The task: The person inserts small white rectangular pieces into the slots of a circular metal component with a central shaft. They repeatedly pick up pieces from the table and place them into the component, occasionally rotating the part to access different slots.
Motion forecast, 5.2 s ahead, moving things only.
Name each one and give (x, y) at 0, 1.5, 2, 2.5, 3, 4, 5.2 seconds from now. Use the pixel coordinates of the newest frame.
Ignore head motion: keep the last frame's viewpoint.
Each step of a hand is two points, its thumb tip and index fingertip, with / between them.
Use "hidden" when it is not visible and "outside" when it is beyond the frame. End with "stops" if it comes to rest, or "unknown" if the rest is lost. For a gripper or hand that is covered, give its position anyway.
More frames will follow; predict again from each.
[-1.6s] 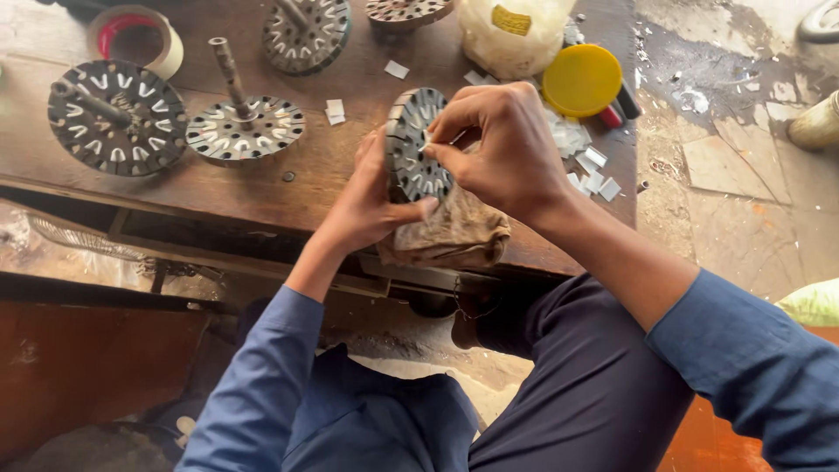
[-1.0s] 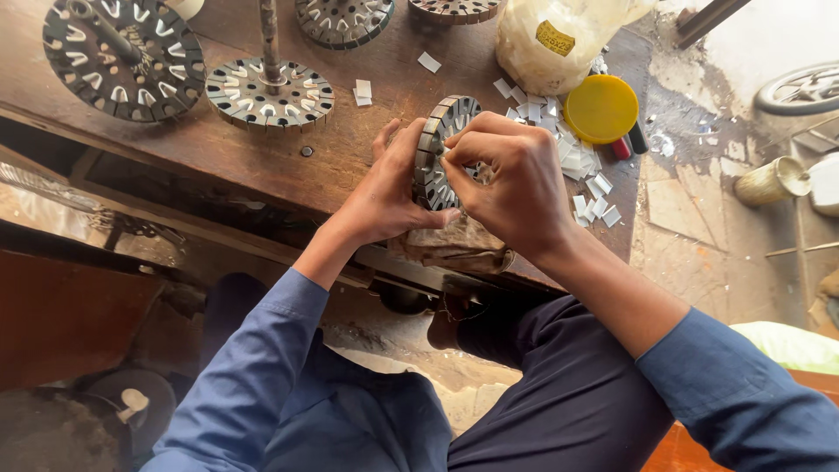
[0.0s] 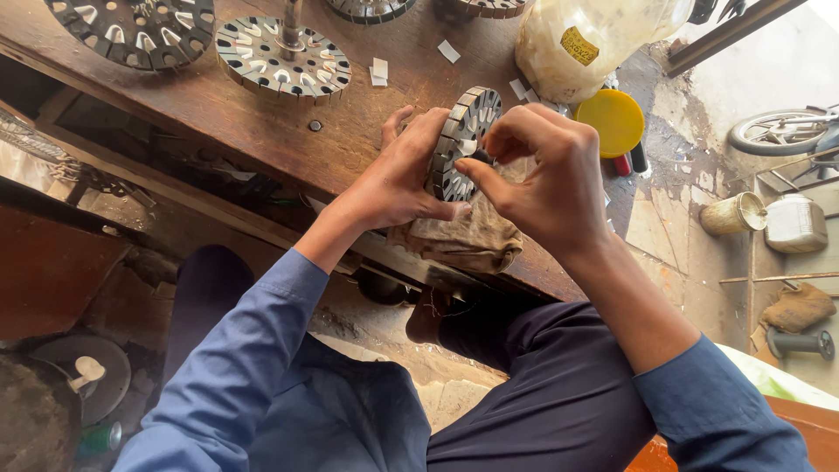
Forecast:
slotted metal stator with shaft and white inserts: (464, 144) (465, 138) (464, 142) (466, 125) (539, 147) (519, 135) outside
left hand: (458, 216)/(462, 116) (458, 215)/(457, 109) (460, 214)/(454, 113) (461, 192)/(470, 112) (490, 203)/(526, 123) (501, 222)/(503, 119) outside
right hand: (465, 163)/(485, 153) (459, 192)/(465, 170) (460, 212)/(476, 206) (475, 197)/(486, 174) (575, 151)/(569, 131) (529, 137)/(555, 144) (595, 93)/(594, 128)

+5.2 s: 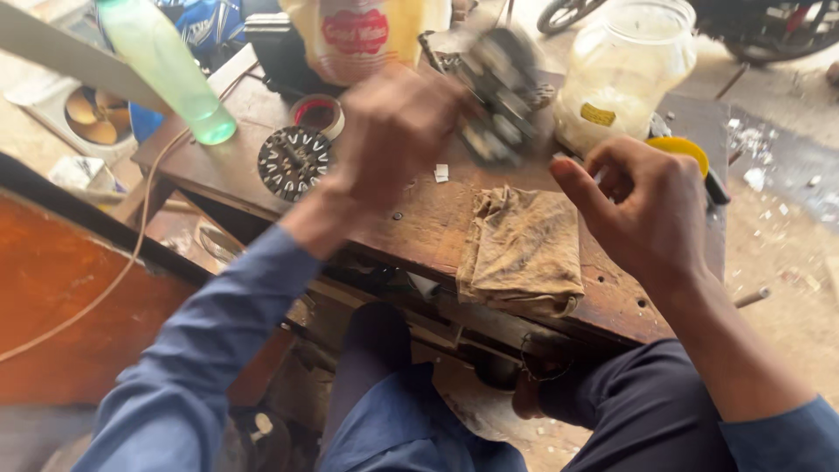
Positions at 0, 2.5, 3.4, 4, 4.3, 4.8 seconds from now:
slotted metal stator with shaft and white inserts: (498, 96) (369, 146) stops
bare slotted metal stator with shaft: hidden (476, 123) (547, 246) (539, 239) (537, 231) (527, 224)
left hand: (460, 99)/(449, 98) (450, 77)/(477, 88) (346, 324)/(338, 308) (371, 372)/(337, 343) (367, 371)/(332, 343) (438, 269)/(424, 252)
right hand: (561, 170)/(594, 191) (583, 169)/(612, 162) (520, 259)/(549, 186) (511, 250)/(548, 161) (544, 212)/(575, 149) (636, 237)/(647, 226)

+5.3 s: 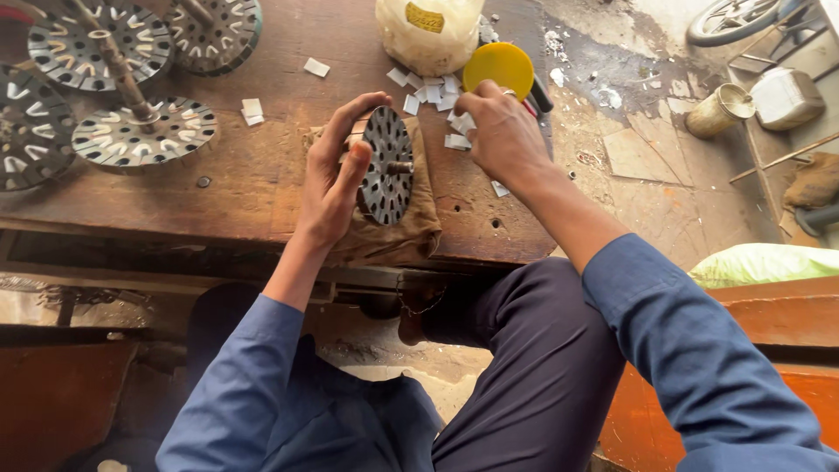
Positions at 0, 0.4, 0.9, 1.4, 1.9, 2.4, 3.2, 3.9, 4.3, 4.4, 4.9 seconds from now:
bare slotted metal stator with shaft: (383, 165) (373, 166) (367, 193) (367, 193) (367, 193) (367, 193) (367, 193) (367, 193) (367, 193) (367, 193) (364, 178)
small white insulation piece: hidden hidden (366, 142) (359, 152) (335, 147) (329, 167) (335, 166) (350, 152) (347, 165) (355, 161) (394, 148)
left hand: (363, 150)/(378, 101) (359, 148)/(363, 97) (373, 168)/(363, 151) (382, 176)/(356, 156) (335, 152)/(328, 146) (338, 171)/(326, 163) (331, 172)/(326, 164) (354, 176)/(339, 152) (350, 171)/(344, 157) (356, 173)/(349, 162) (415, 229)/(366, 113)
right hand: (469, 136)/(458, 113) (462, 131)/(456, 123) (375, 144)/(372, 135) (368, 157)/(365, 145) (341, 145)/(342, 135) (341, 167)/(336, 163) (372, 182)/(349, 177) (358, 162)/(354, 163) (351, 169)/(351, 172) (362, 156)/(363, 161) (399, 152)/(400, 143)

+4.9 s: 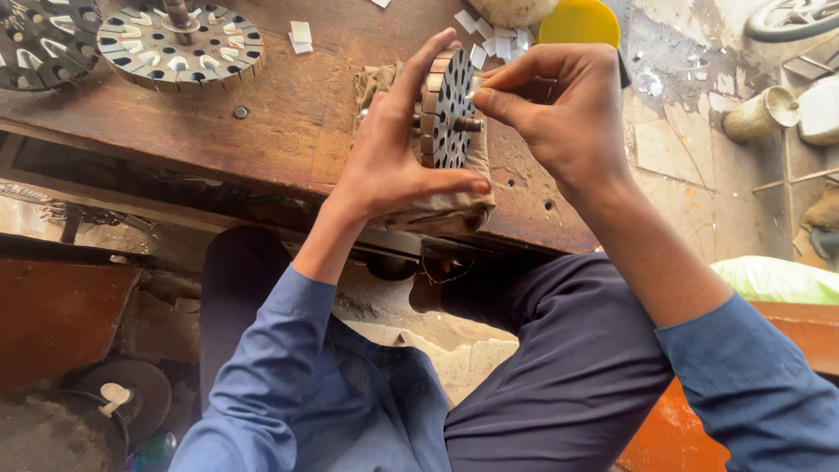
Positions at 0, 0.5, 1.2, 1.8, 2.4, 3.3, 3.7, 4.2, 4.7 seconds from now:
bare slotted metal stator with shaft: (448, 118) (451, 119) (444, 134) (438, 140) stops
small white insulation piece: (473, 89) (462, 97) (445, 123) (429, 149) (429, 145) (437, 144) (435, 144) (430, 141) hidden
left hand: (480, 188)/(442, 42) (466, 190)/(445, 47) (459, 204)/(437, 65) (454, 207)/(433, 77) (454, 207)/(429, 75) (464, 213)/(425, 78) (461, 210)/(426, 78) (462, 209)/(423, 76) (477, 214)/(419, 68)
right hand: (477, 95)/(482, 85) (464, 105)/(469, 102) (440, 139)/(443, 135) (437, 160)/(437, 152) (436, 155)/(436, 152) (452, 144)/(460, 142) (448, 145)/(450, 144) (450, 147)/(447, 143) (446, 176)/(446, 156)

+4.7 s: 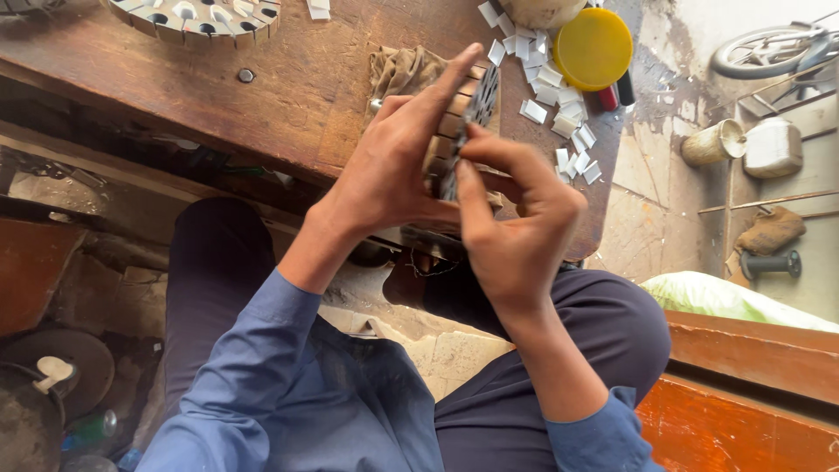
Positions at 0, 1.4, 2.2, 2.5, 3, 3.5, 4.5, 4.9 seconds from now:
bare slotted metal stator with shaft: (467, 128) (469, 112) (473, 96) (473, 96) (473, 96) (473, 96) (473, 96) (468, 122)
small white insulation piece: hidden (540, 105) (505, 119) (457, 113) (451, 131) (453, 146) (484, 98) (543, 76)
left hand: (484, 209)/(467, 45) (507, 170)/(463, 33) (483, 125)/(480, 109) (430, 133)/(434, 96) (421, 131)/(437, 122) (432, 149)/(432, 150) (459, 162)/(425, 59) (467, 195)/(449, 115)
right hand: (470, 166)/(474, 145) (551, 109)/(546, 93) (504, 122)/(549, 78) (464, 129)/(481, 118) (465, 145)/(474, 139) (482, 166)/(474, 159) (499, 108)/(502, 99) (547, 88)/(555, 74)

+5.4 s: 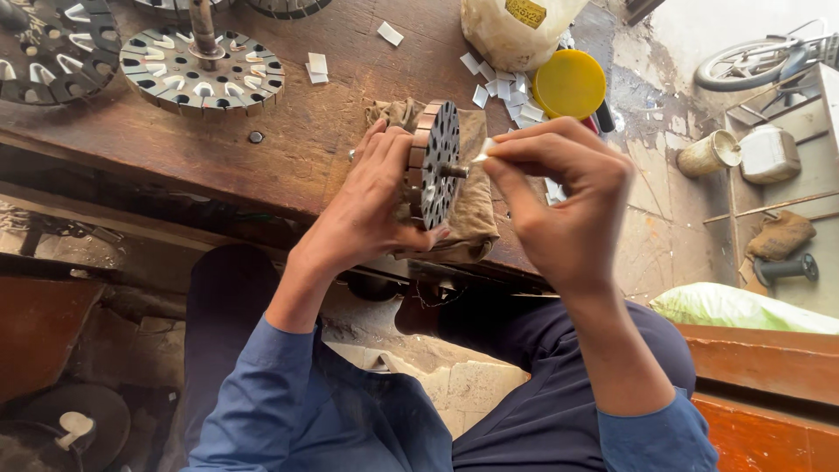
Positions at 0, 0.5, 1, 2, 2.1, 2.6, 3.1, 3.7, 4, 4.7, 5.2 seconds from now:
bare slotted metal stator with shaft: (435, 167) (433, 164) (433, 170) (440, 163) (436, 169) (417, 157) (418, 157) (423, 156) (423, 157) (421, 155) (411, 155)
small white insulation piece: (484, 151) (452, 134) (433, 165) hidden hidden (411, 161) (414, 168) (417, 149) (408, 155) (425, 155) hidden
left hand: (439, 237)/(426, 141) (430, 248)/(425, 136) (434, 243)/(427, 144) (317, 183)/(304, 140) (388, 163)/(385, 114) (398, 167)/(398, 131) (397, 170)/(402, 142) (398, 168)/(404, 140) (394, 170)/(403, 142) (406, 172)/(402, 141) (410, 181)/(400, 127)
right hand: (490, 159)/(490, 150) (447, 154)/(447, 145) (437, 178)/(434, 168) (439, 154)/(440, 145) (433, 158)/(434, 149) (424, 176)/(423, 166) (429, 183)/(420, 176) (425, 163)/(422, 153) (417, 168)/(416, 151) (434, 167)/(446, 150) (421, 219)/(427, 181)

